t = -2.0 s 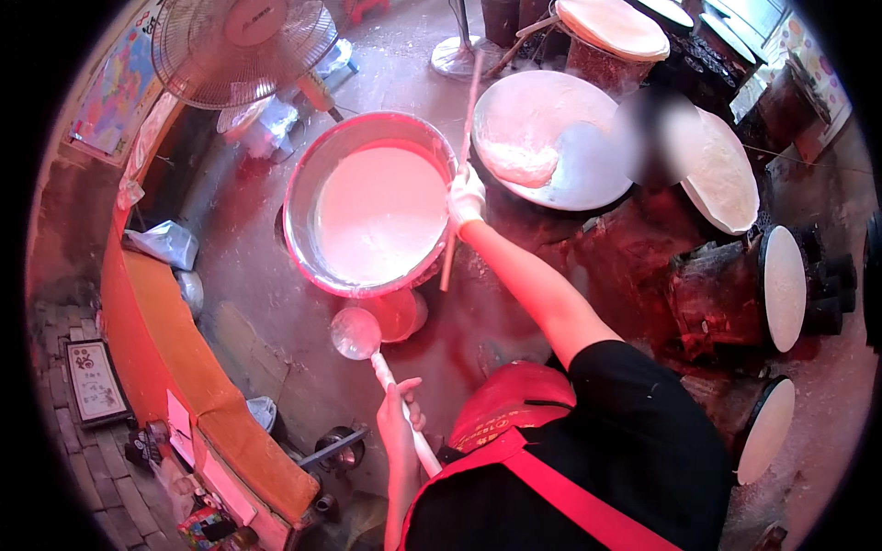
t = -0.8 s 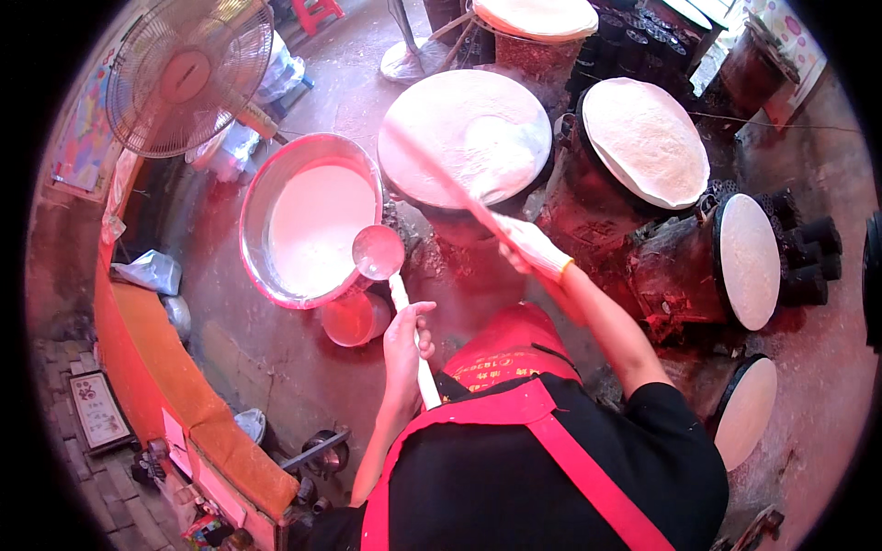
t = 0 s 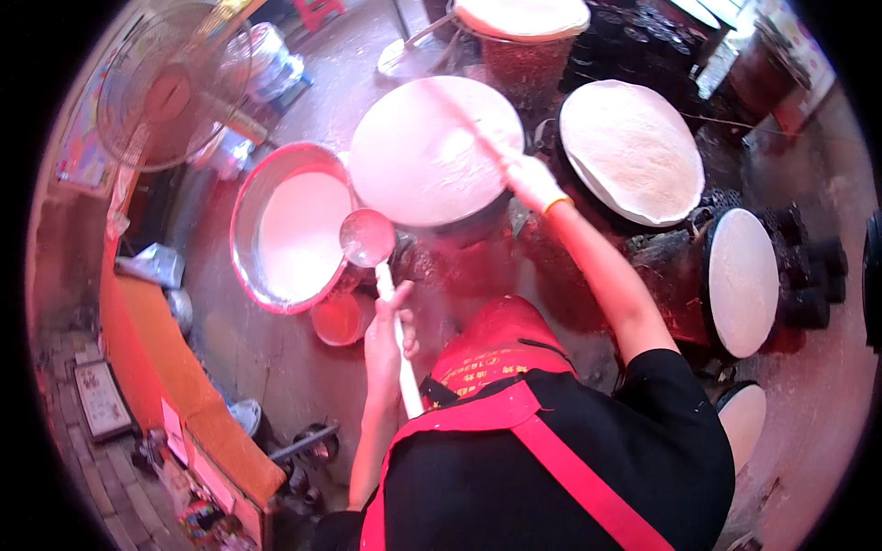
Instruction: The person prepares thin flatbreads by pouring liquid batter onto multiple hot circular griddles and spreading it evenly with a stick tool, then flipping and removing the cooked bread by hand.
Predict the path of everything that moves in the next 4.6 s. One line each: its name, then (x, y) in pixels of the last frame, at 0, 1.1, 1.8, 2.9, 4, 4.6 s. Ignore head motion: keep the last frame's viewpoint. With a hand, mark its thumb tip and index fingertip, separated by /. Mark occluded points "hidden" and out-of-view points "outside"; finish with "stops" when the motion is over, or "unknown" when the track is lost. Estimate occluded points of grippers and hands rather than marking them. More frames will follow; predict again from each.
metal ladle with white handle: (383, 278) (358, 285) (392, 209) (371, 261) (415, 185) (373, 218)
long flat wooden spreading stick: (489, 149) (479, 221) (483, 235) (349, 291) (433, 228) (391, 253)
thin round cooked flatbread: (631, 152) (631, 152) (631, 152) (631, 152) (635, 83) outside
left hand: (380, 299)/(407, 291) (375, 318)/(374, 316) (411, 230)/(408, 231) (374, 278)/(382, 284) (404, 211)/(424, 207) (381, 240)/(391, 235)
right hand: (507, 163)/(499, 156) (485, 235)/(488, 221) (492, 263)/(494, 246) (387, 298)/(396, 290) (657, 13)/(655, 16) (574, 13)/(572, 10)

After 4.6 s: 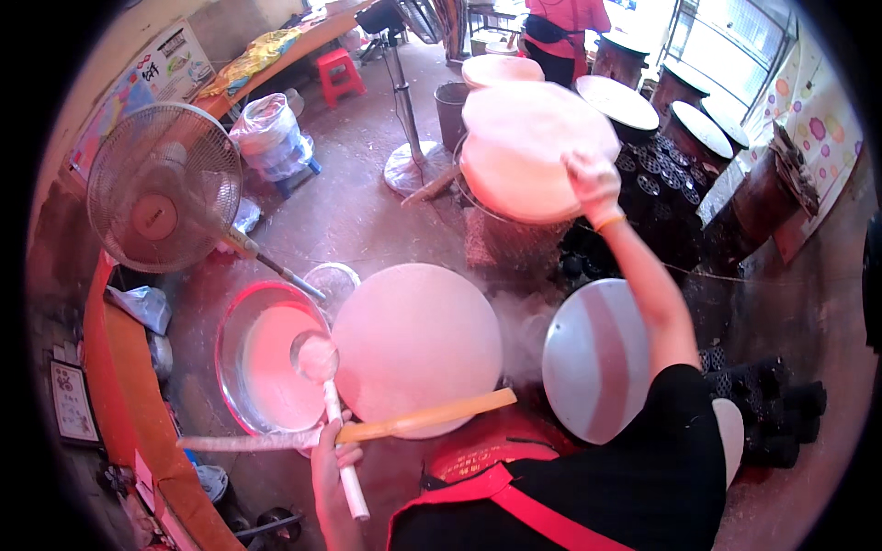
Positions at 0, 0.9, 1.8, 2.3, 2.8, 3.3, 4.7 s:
metal ladle with white handle: (331, 397) (323, 419) (301, 370) (212, 344) (162, 314) (214, 336) (651, 269)
long flat wooden spreading stick: (345, 433) (338, 440) (305, 376) (306, 397) (275, 351) (524, 410) (643, 394)
thin round cooked flatbread: (537, 142) (521, 147) stops
left hand: (335, 421)/(346, 413) (314, 430)/(330, 421) (303, 377)/(306, 376) (214, 350)/(220, 346) (163, 315)/(173, 321) (207, 342)/(217, 352) (618, 309)/(623, 300)
right hand: (569, 164)/(569, 159) (423, 353)/(399, 337) (324, 399)/(313, 374) (336, 419)/(314, 391) (303, 377)/(277, 345) (522, 439)/(523, 418) (636, 415)/(649, 395)

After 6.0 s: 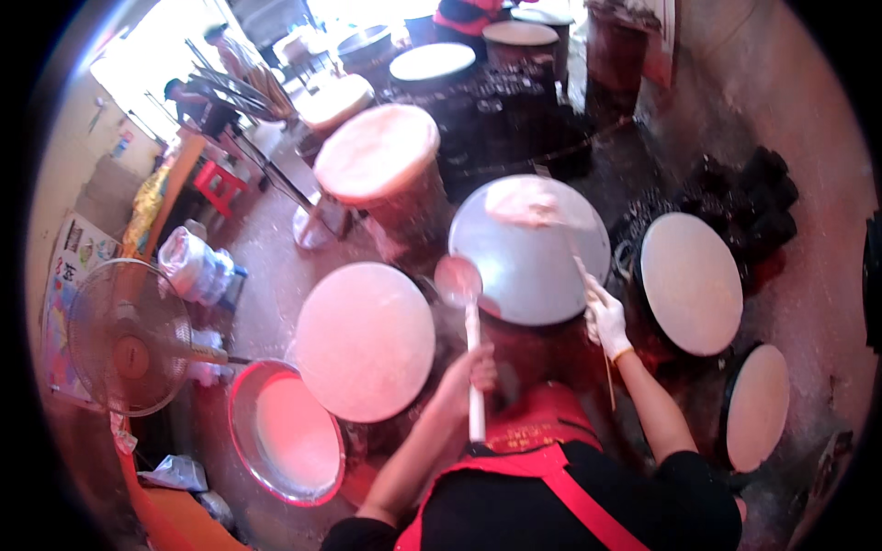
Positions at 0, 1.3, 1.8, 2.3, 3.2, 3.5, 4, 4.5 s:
metal ladle with white handle: (473, 324) (459, 401) (461, 402) (432, 364) (390, 438) (416, 421) (469, 386) (500, 377)
long flat wooden spreading stick: (584, 280) (562, 250) (585, 280) (589, 345) (526, 334) (487, 333) (551, 331) (599, 318)
left hand: (487, 345)/(479, 355) (494, 403)/(492, 398) (498, 411)/(492, 401) (458, 387)/(460, 382) (417, 462)/(416, 445) (442, 448)/(436, 425) (498, 421)/(495, 403) (536, 402)/(534, 401)
right hand: (587, 295)/(583, 276) (583, 247)/(569, 242) (605, 279)/(590, 276) (607, 359)/(598, 345) (530, 340)/(531, 326) (501, 335)/(498, 320) (569, 334)/(558, 325) (615, 321)/(600, 313)

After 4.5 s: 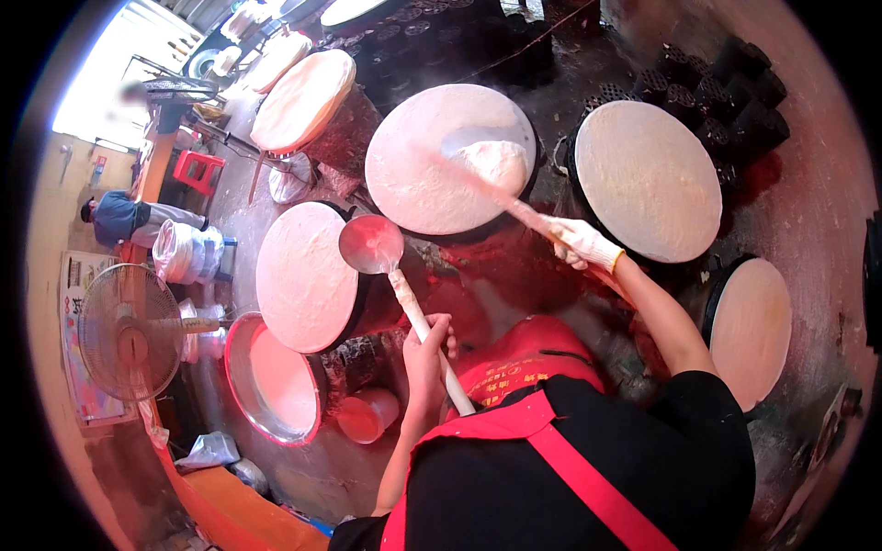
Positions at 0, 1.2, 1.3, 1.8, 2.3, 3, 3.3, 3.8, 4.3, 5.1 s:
metal ladle with white handle: (404, 292) (417, 278) (421, 277) (429, 217) (376, 258) (511, 308) (659, 371) (734, 426) (743, 473) outside
long flat wooden spreading stick: (535, 220) (513, 185) (531, 170) (510, 222) (489, 240) (653, 407) (710, 451) (738, 467) outside outside
thin round cooked flatbread: (722, 463) (722, 463) (722, 463) (722, 463) (722, 463) (722, 463) (675, 469) (666, 480) outside outside
left hand: (447, 317)/(448, 316) (430, 298)/(429, 300) (435, 296)/(431, 301) (446, 224)/(444, 225) (384, 266)/(377, 276) (491, 321)/(501, 325) (639, 373)/(644, 384) (724, 427)/(720, 432) (740, 468)/(735, 475) outside
right hand: (551, 223)/(538, 215) (518, 201)/(516, 188) (530, 185)/(528, 174) (523, 240)/(522, 225) (504, 254)/(508, 233) (636, 413)/(639, 407) (697, 459)/(694, 462) (723, 477)/(717, 478) unknown

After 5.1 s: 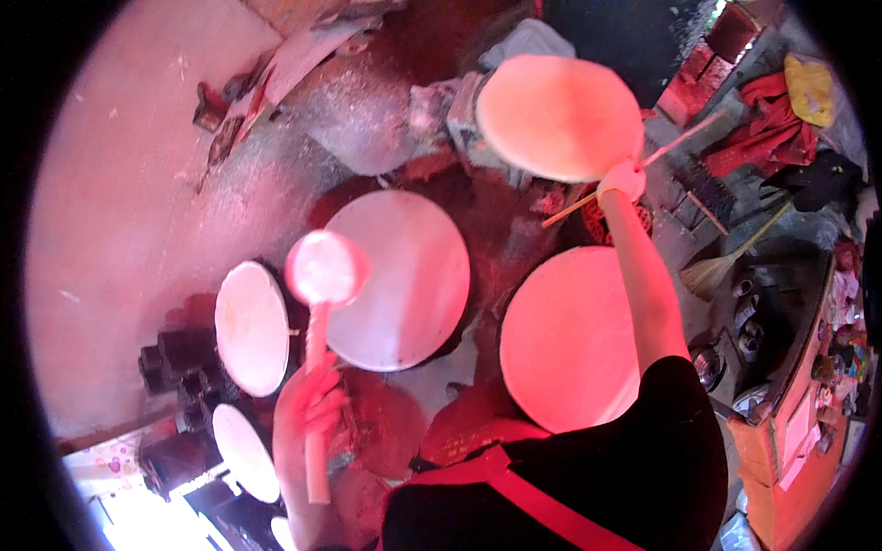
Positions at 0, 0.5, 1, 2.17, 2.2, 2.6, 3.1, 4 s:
metal ladle with white handle: (317, 333) (381, 245) (317, 255) (309, 409) (310, 411) (318, 425) (320, 438) (309, 436)
long flat wooden spreading stick: (635, 169) (510, 303) (437, 311) (399, 336) (405, 336) (415, 306) (427, 300) (458, 391)
left hand: (313, 368)/(332, 354) (377, 286)/(375, 276) (319, 294)/(319, 278) (321, 420)/(323, 433) (321, 421)/(324, 434) (329, 443)/(334, 454) (336, 458)/(342, 466) (322, 450)/(328, 442)
right hand: (629, 159)/(628, 162) (511, 336)/(513, 315) (440, 332)/(448, 307) (412, 352)/(402, 332) (421, 348)/(413, 329) (432, 319)/(419, 301) (447, 298)/(432, 289) (476, 407)/(469, 390)

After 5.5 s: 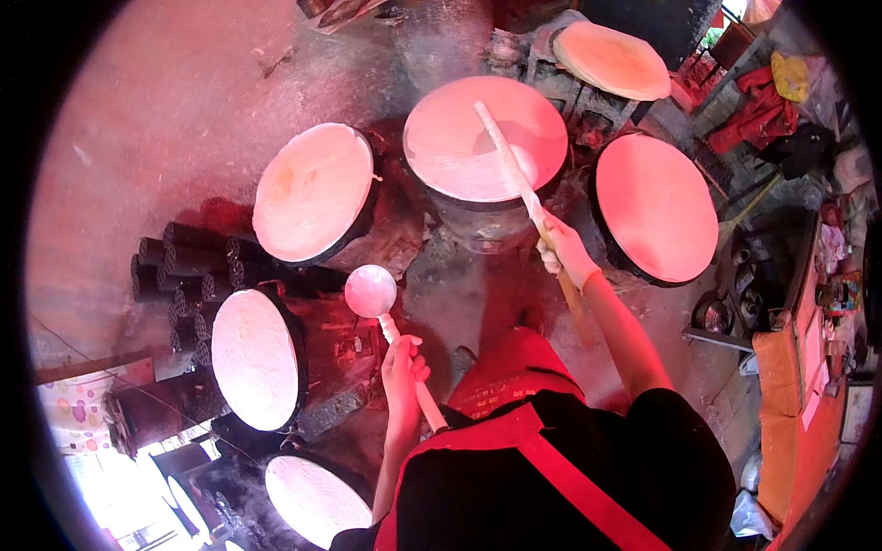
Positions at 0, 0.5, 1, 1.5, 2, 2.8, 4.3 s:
metal ladle with white handle: (390, 333) (448, 289) (436, 270) (445, 266) (437, 241) (428, 206) (279, 339)
long flat wooden spreading stick: (536, 212) (572, 199) (566, 181) (550, 200) (530, 222) (520, 213) (276, 163)
left hand: (403, 338)/(416, 340) (450, 303)/(477, 307) (437, 286)/(441, 277) (448, 287)/(460, 290) (449, 255)/(450, 260) (437, 205)/(442, 208) (290, 339)/(293, 333)
right hand: (543, 223)/(533, 211) (583, 206)/(571, 198) (558, 194)/(559, 177) (552, 218)/(552, 203) (547, 236)/(541, 223) (546, 231)/(541, 213) (273, 163)/(287, 163)

